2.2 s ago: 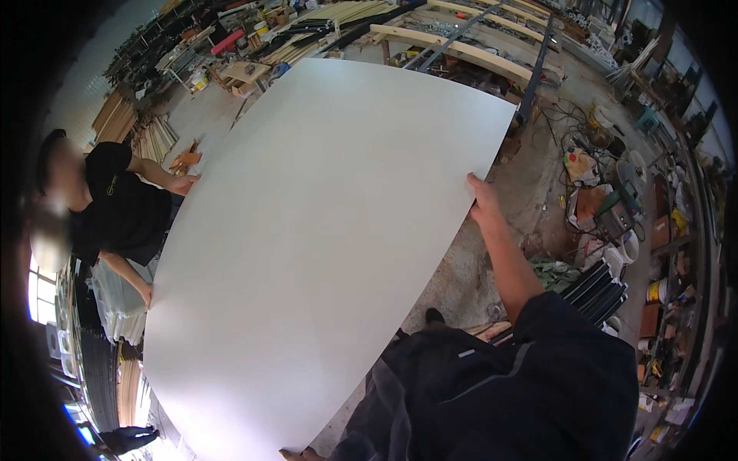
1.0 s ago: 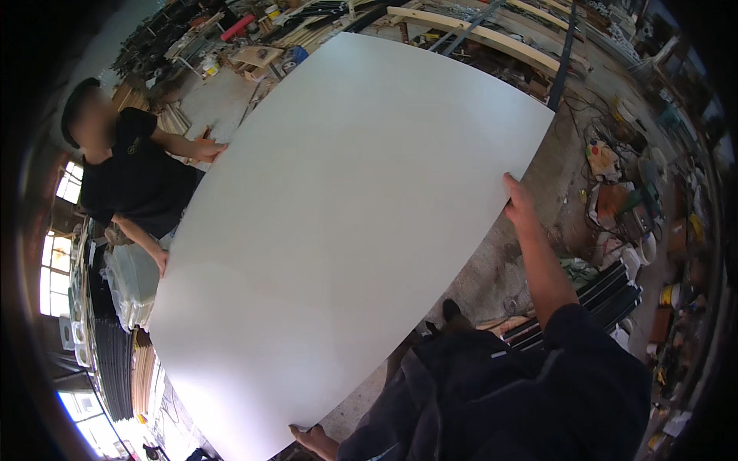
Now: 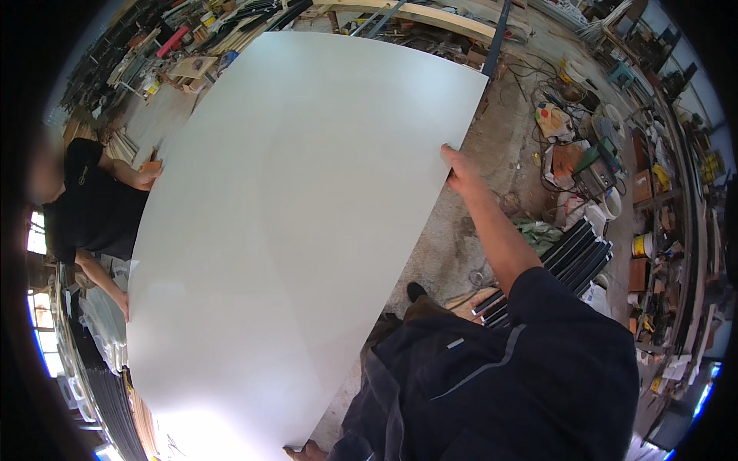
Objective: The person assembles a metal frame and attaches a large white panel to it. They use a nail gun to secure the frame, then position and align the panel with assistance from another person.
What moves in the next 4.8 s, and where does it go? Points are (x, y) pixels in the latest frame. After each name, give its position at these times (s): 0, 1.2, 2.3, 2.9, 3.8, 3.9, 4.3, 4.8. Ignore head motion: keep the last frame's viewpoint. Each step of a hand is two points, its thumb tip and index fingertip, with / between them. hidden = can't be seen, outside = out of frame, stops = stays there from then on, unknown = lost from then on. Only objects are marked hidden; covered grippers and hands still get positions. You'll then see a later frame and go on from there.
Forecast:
large white panel: (288, 207) (296, 203) (304, 190) (344, 141) (363, 112) (362, 111) (365, 85) (411, 36)
left hand: (286, 439)/(290, 434) (298, 437)/(304, 428) (303, 435)/(303, 430) (337, 396)/(336, 392) (274, 376)/(268, 379) (274, 376)/(269, 380) (280, 345)/(290, 335) (345, 191)/(364, 177)
right hand: (444, 144)/(438, 146) (462, 136)/(456, 139) (409, 267)/(397, 255) (441, 200)/(428, 200) (429, 227)/(419, 218) (430, 225)/(419, 217) (449, 174)/(438, 172) (489, 188)/(479, 198)

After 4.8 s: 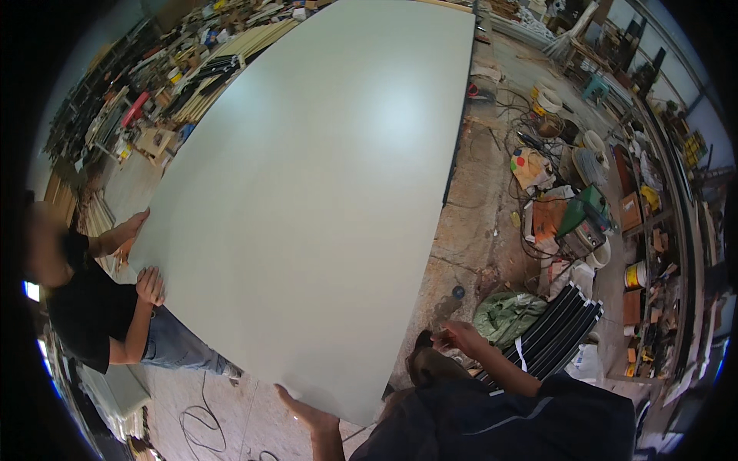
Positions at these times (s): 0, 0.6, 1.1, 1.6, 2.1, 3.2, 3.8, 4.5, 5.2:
large white panel: (329, 150) (346, 120) (358, 82) (375, 48) (399, 35) (408, 30) (400, 33) (387, 40) (419, 39)
left hand: (277, 386)/(296, 360) (316, 292)/(317, 288) (325, 270)/(323, 265) (370, 147)/(368, 150) (391, 98)/(386, 101) (409, 72)/(401, 74) (412, 72)/(404, 74) (413, 73)/(401, 74) (400, 72)/(388, 71)
right hand: (447, 322)/(437, 328) (469, 260)/(457, 265) (448, 194)/(440, 201) (445, 217)/(435, 222) (436, 218)/(429, 225) (436, 221)/(429, 231) (442, 217)/(432, 229) (439, 234)/(435, 236) (507, 274)/(499, 283)

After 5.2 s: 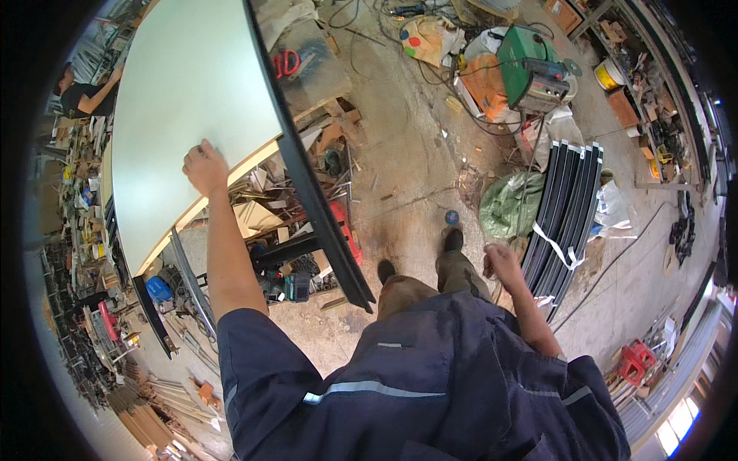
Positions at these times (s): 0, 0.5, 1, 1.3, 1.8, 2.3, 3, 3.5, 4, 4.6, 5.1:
large white panel: (184, 86) (184, 92) (190, 95) (186, 94) (180, 61) (186, 57) (188, 58) (188, 59) (196, 60) stops
left hand: (205, 142)/(199, 149) (201, 151)/(195, 158) (201, 164)/(196, 170) (201, 183)/(195, 191) (203, 212)/(204, 229) (210, 228)/(216, 240) (207, 234)/(227, 253) (197, 252)/(223, 267) (208, 275)/(212, 295) (222, 292)/(208, 303) (229, 296)/(213, 302)
right hand: (487, 247)/(484, 259) (521, 131)/(485, 132) (457, 89)/(444, 94) (428, 72)/(421, 81) (429, 42)/(427, 48) outside/(390, 4) outside outside outside stops

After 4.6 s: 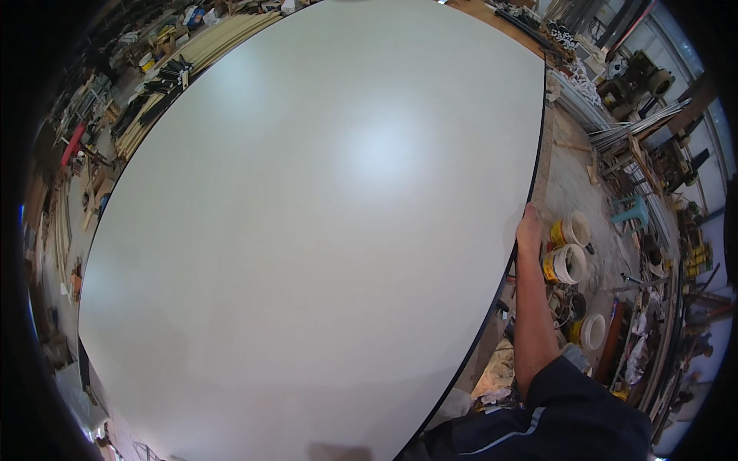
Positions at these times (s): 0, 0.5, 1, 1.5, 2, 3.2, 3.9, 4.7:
large white panel: (317, 190) (316, 192) (312, 197) (305, 201) (273, 252) (201, 369) stops
left hand: (166, 460)/(153, 458) outside/(155, 456) (169, 455)/(156, 452) (172, 457)/(164, 456) (177, 450)/(172, 449) outside outside outside
right hand: (530, 202)/(520, 210) (527, 199)/(517, 209) (524, 195)/(515, 206) (523, 195)/(515, 208) (532, 314)/(527, 315) (409, 460)/(407, 459) outside outside

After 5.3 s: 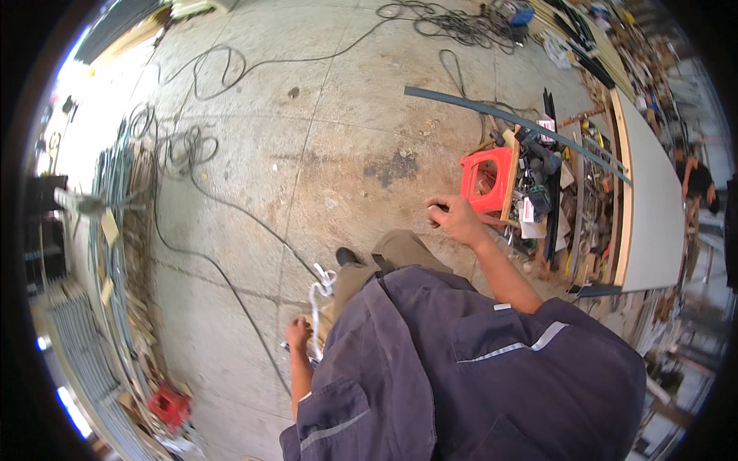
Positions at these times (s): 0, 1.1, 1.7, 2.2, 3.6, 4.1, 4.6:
reddish-brown mallet with wooden handle: hidden (491, 115) (491, 115) (491, 115) (468, 116) (470, 101) (472, 70)
left hand: (301, 315)/(304, 317) (274, 63)/(272, 67) (346, 29)/(340, 34) (419, 27)/(414, 28) (428, 28)/(423, 25) (431, 28)/(426, 27) (426, 35)/(423, 35)
right hand: (433, 211)/(429, 210) (398, 84)/(396, 90) (428, 86)/(423, 89) (476, 78)/(473, 79) (460, 124)/(461, 126) (459, 106)/(459, 109) (451, 68)/(443, 77)

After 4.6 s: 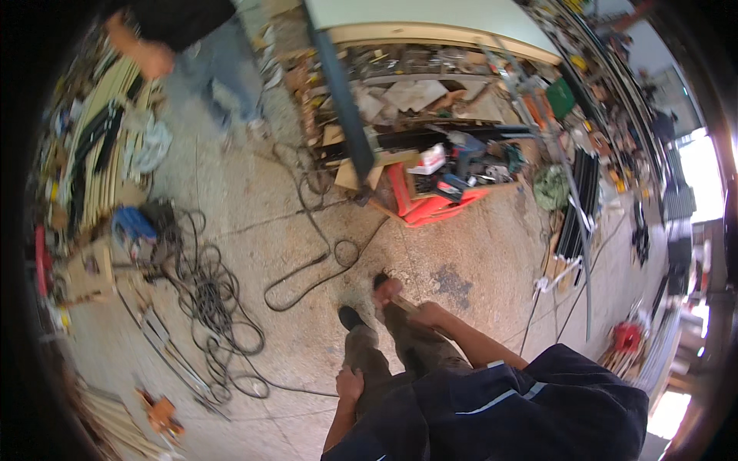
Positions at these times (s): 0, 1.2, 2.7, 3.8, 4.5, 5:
reddish-brown mallet with wooden handle: (398, 298) (577, 337) (592, 89) (561, 71) (539, 32) (502, 17)
left hand: (359, 369)/(351, 369) (598, 305)/(593, 302) (538, 55)/(530, 46) (531, 51)/(516, 42) stops
right hand: (408, 321)/(420, 320) (565, 353)/(564, 356) (601, 108)/(591, 97) (575, 80)/(564, 70) (559, 51)/(546, 41) (516, 27)/(503, 17)

